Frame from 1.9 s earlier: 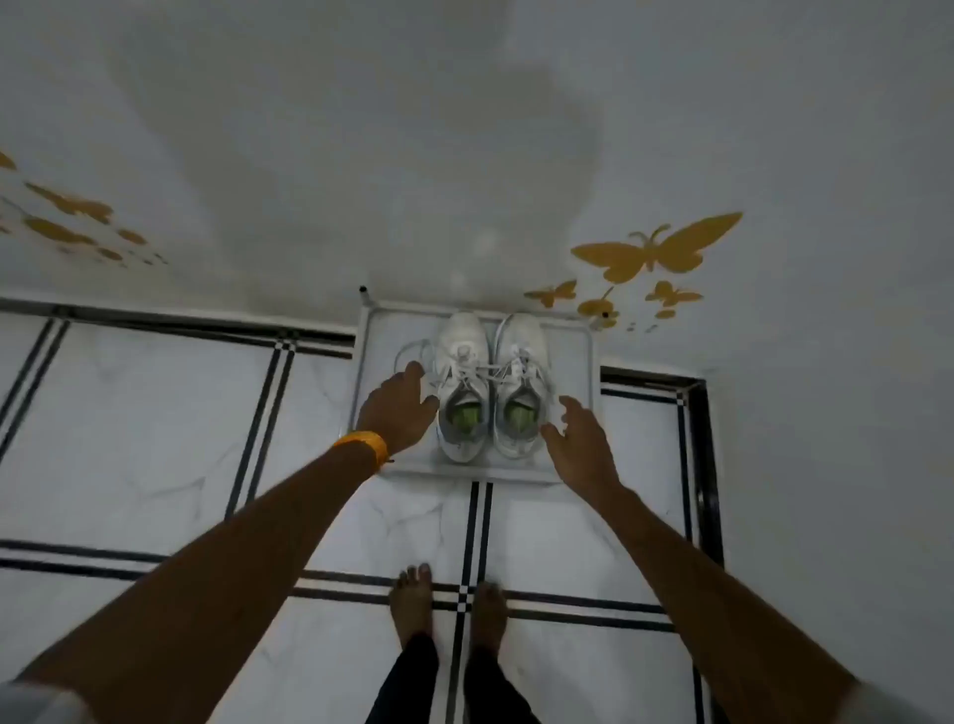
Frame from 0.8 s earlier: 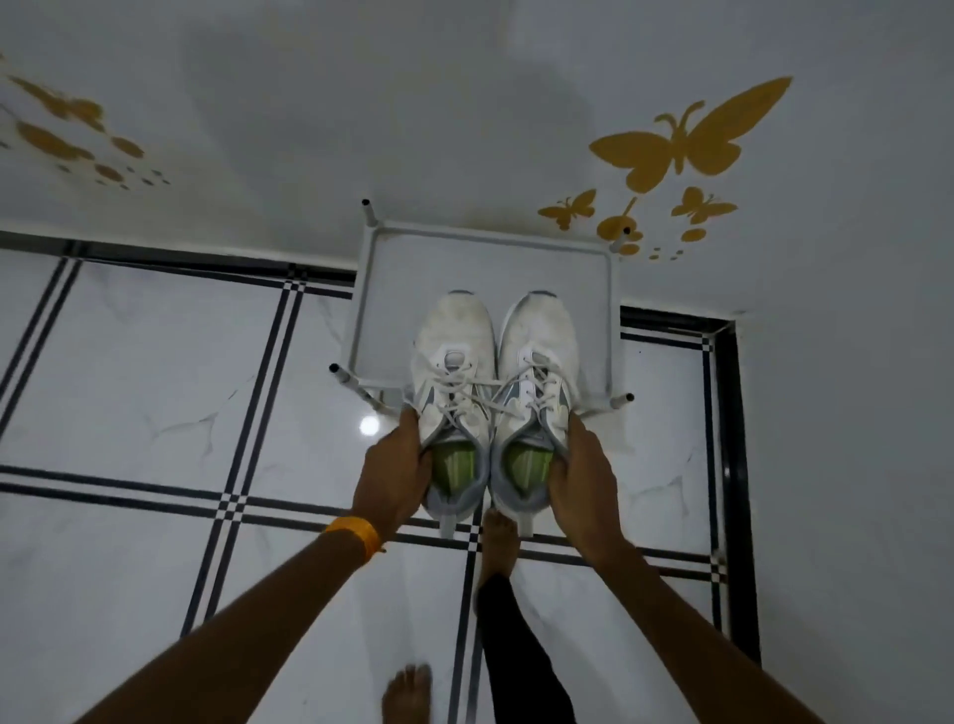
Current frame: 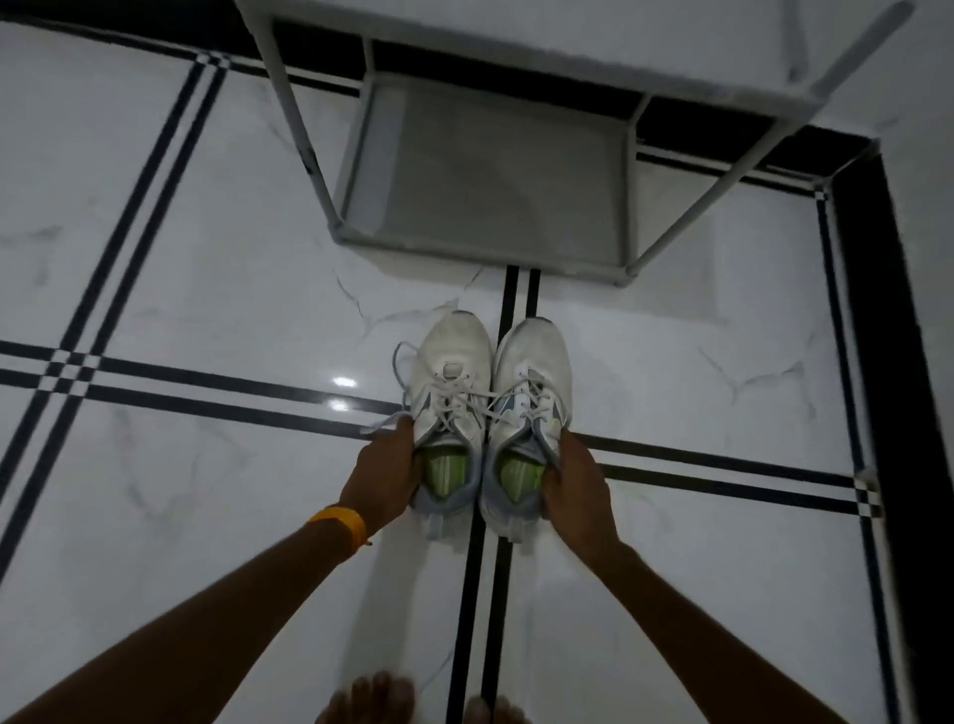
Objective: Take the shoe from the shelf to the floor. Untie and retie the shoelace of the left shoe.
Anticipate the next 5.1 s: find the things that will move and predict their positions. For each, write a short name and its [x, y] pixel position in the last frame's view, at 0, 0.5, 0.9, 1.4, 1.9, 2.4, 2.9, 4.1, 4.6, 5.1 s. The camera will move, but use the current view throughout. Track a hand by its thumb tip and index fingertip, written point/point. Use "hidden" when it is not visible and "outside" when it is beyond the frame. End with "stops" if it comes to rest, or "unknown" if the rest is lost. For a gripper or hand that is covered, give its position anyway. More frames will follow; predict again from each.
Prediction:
white sneaker with green insole: [450, 421] [466, 428] [463, 430] [463, 432] [461, 436] [463, 440] [461, 468] [460, 495] [466, 464] [463, 482]
left hand: [426, 444]/[422, 429] [450, 423]/[435, 434] [444, 411]/[442, 411] [455, 412]/[436, 422] [453, 413]/[434, 425] [464, 434]/[443, 424] [449, 387]/[434, 398] [502, 376]/[507, 331] [511, 361]/[495, 361] [499, 345]/[492, 381]
right hand: [551, 469]/[551, 430] [557, 440]/[576, 417] [472, 412]/[478, 412] [532, 397]/[535, 378] [495, 419]/[494, 430] [471, 430]/[504, 440] [527, 365]/[572, 387] [509, 283]/[501, 308] [536, 320]/[531, 318] [492, 376]/[510, 351]

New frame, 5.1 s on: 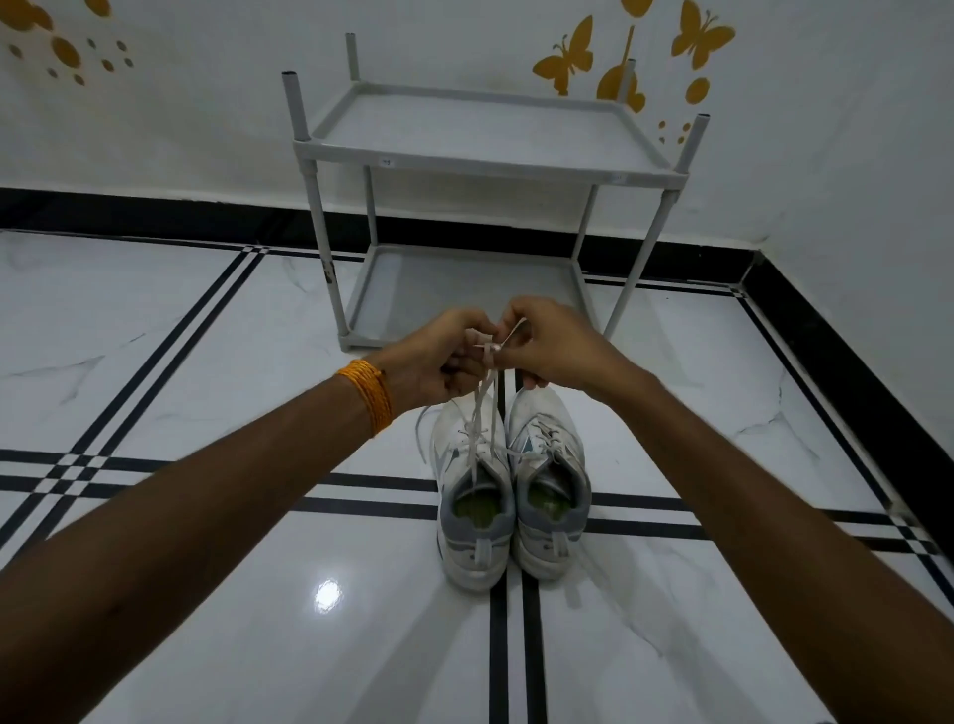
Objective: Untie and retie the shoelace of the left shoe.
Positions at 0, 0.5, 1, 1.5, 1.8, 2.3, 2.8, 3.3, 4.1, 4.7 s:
left hand: [491, 336]/[488, 348] [455, 354]/[458, 352] [332, 442]/[336, 433] [471, 451]/[467, 453] [461, 454]/[460, 452] [456, 463]/[447, 462] [461, 462]/[459, 451] [455, 458]/[448, 467] [487, 428]/[484, 423] [492, 436]/[463, 424]
right hand: [488, 361]/[501, 340] [539, 366]/[569, 367] [589, 459]/[635, 458] [502, 455]/[501, 449] [494, 459]/[504, 467] [498, 466]/[517, 481] [463, 426]/[451, 424] [475, 437]/[482, 417] [479, 447]/[476, 427] [472, 458]/[469, 429]

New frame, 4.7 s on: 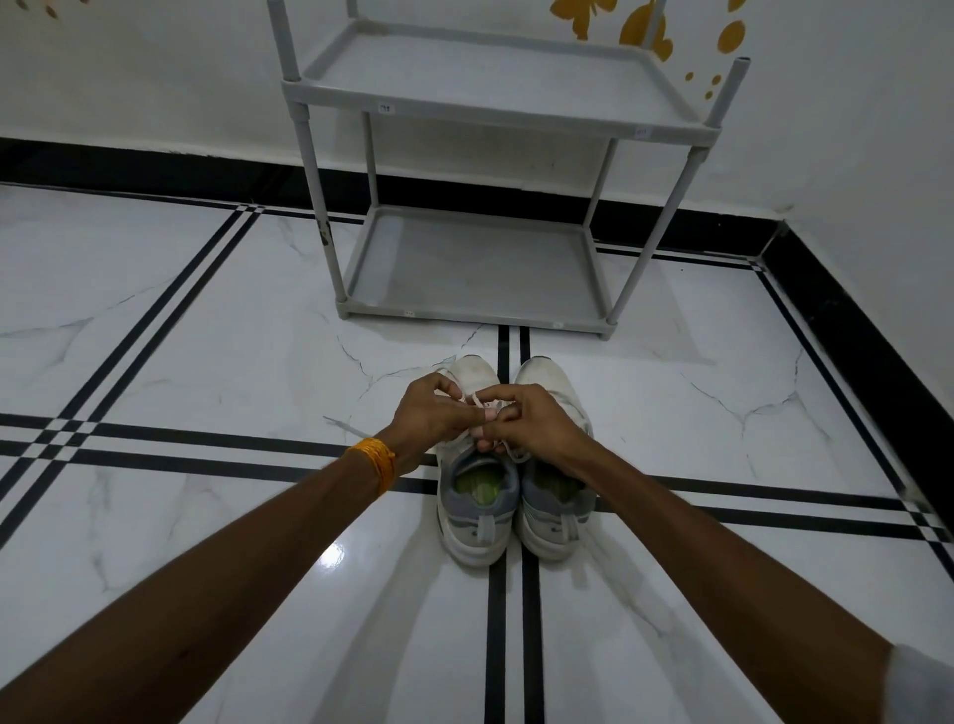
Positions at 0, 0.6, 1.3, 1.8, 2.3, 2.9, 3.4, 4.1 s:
left hand: [495, 411]/[464, 398] [493, 410]/[480, 405] [480, 406]/[475, 410] [468, 419]/[470, 424] [440, 424]/[446, 426] [436, 428]/[440, 432] [426, 429]/[423, 419] [456, 419]/[464, 390]
right hand: [473, 434]/[471, 403] [488, 423]/[493, 410] [498, 413]/[494, 407] [472, 433]/[467, 404] [517, 432]/[535, 444] [528, 394]/[522, 409] [532, 438]/[553, 441] [513, 415]/[533, 385]

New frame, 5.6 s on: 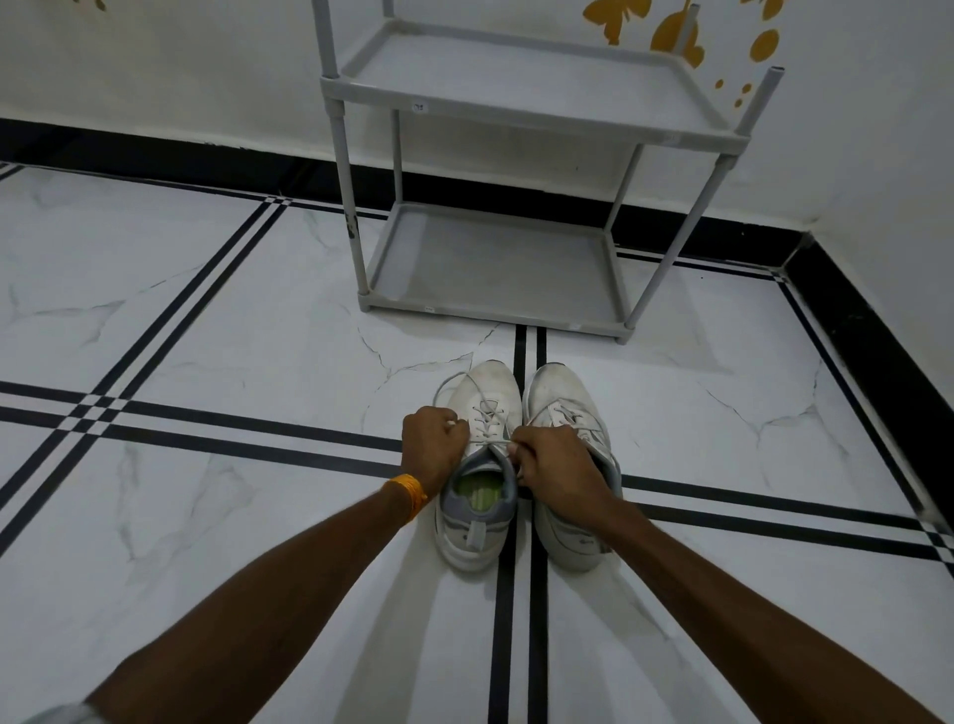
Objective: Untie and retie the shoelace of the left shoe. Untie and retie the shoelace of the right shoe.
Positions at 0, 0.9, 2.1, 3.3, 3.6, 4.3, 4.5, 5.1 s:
white sneaker with green insole: [480, 463] [413, 448] [422, 445] stops
left hand: [457, 420]/[450, 448] [435, 412]/[426, 376] [566, 447]/[559, 452] [552, 459]/[530, 455] [550, 381]/[532, 389] [589, 330]/[563, 342] [596, 337]/[569, 347] [595, 359]/[604, 311]
right hand: [515, 441]/[515, 465] [494, 432]/[480, 401] [613, 459]/[613, 464] [561, 464]/[598, 472] [626, 403]/[644, 410] [618, 323]/[586, 278] [583, 371]/[586, 349] [637, 230]/[633, 244]

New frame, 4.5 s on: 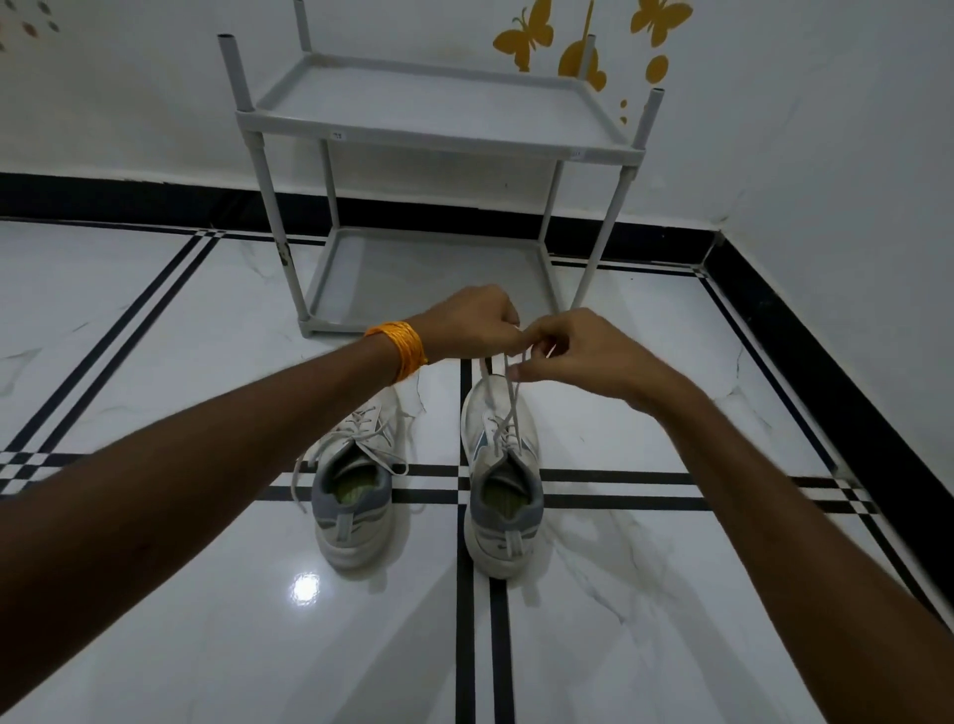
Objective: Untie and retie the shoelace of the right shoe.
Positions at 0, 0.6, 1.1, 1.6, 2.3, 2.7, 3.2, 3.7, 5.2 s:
left hand: [522, 339]/[497, 351] [524, 360]/[528, 315] [524, 357]/[516, 366] [496, 345]/[489, 345] [478, 446]/[481, 446] [481, 445]/[474, 436] [462, 450]/[460, 451] [469, 440]/[442, 457] [508, 425]/[497, 428]
right hand: [512, 372]/[514, 352] [539, 237]/[538, 251] [545, 352]/[547, 358] [555, 351]/[576, 369] [545, 445]/[555, 440] [530, 450]/[535, 461] [526, 438]/[521, 459] [500, 425]/[503, 415] [507, 442]/[500, 419]

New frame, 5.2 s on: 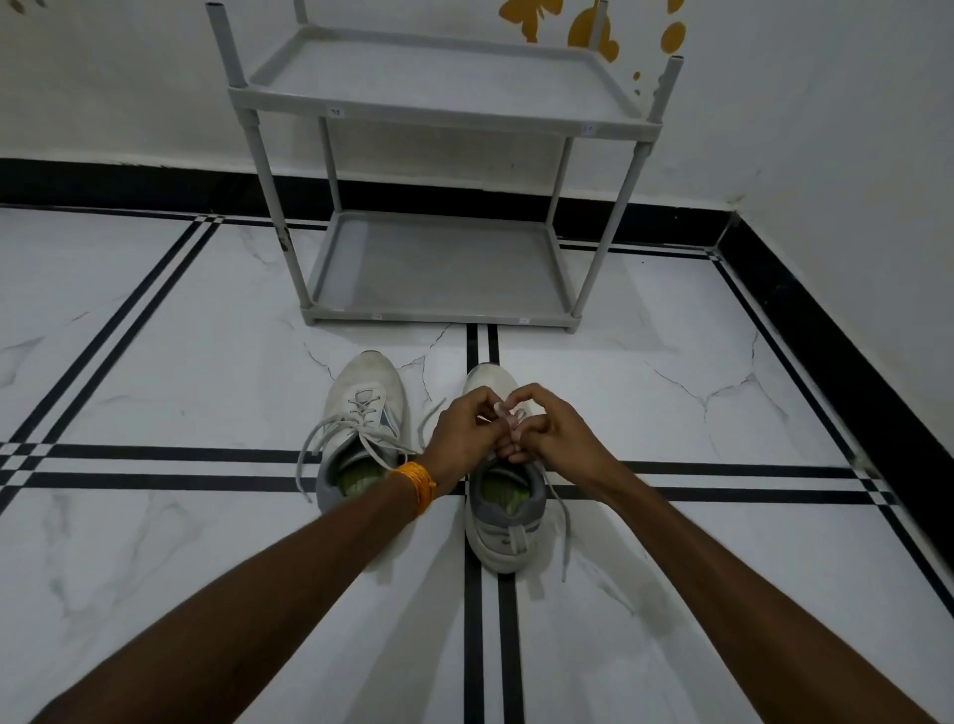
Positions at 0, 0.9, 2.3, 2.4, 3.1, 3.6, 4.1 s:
left hand: [516, 416]/[506, 419] [504, 423]/[512, 421] [457, 436]/[459, 435] [461, 435]/[461, 436] [463, 434]/[461, 433] [425, 454]/[436, 445] [431, 442]/[431, 434]
right hand: [516, 433]/[508, 410] [511, 436]/[517, 430] [553, 462]/[565, 478] [550, 459]/[561, 480] [570, 446]/[574, 461] [568, 465]/[574, 485] [561, 477]/[562, 493]

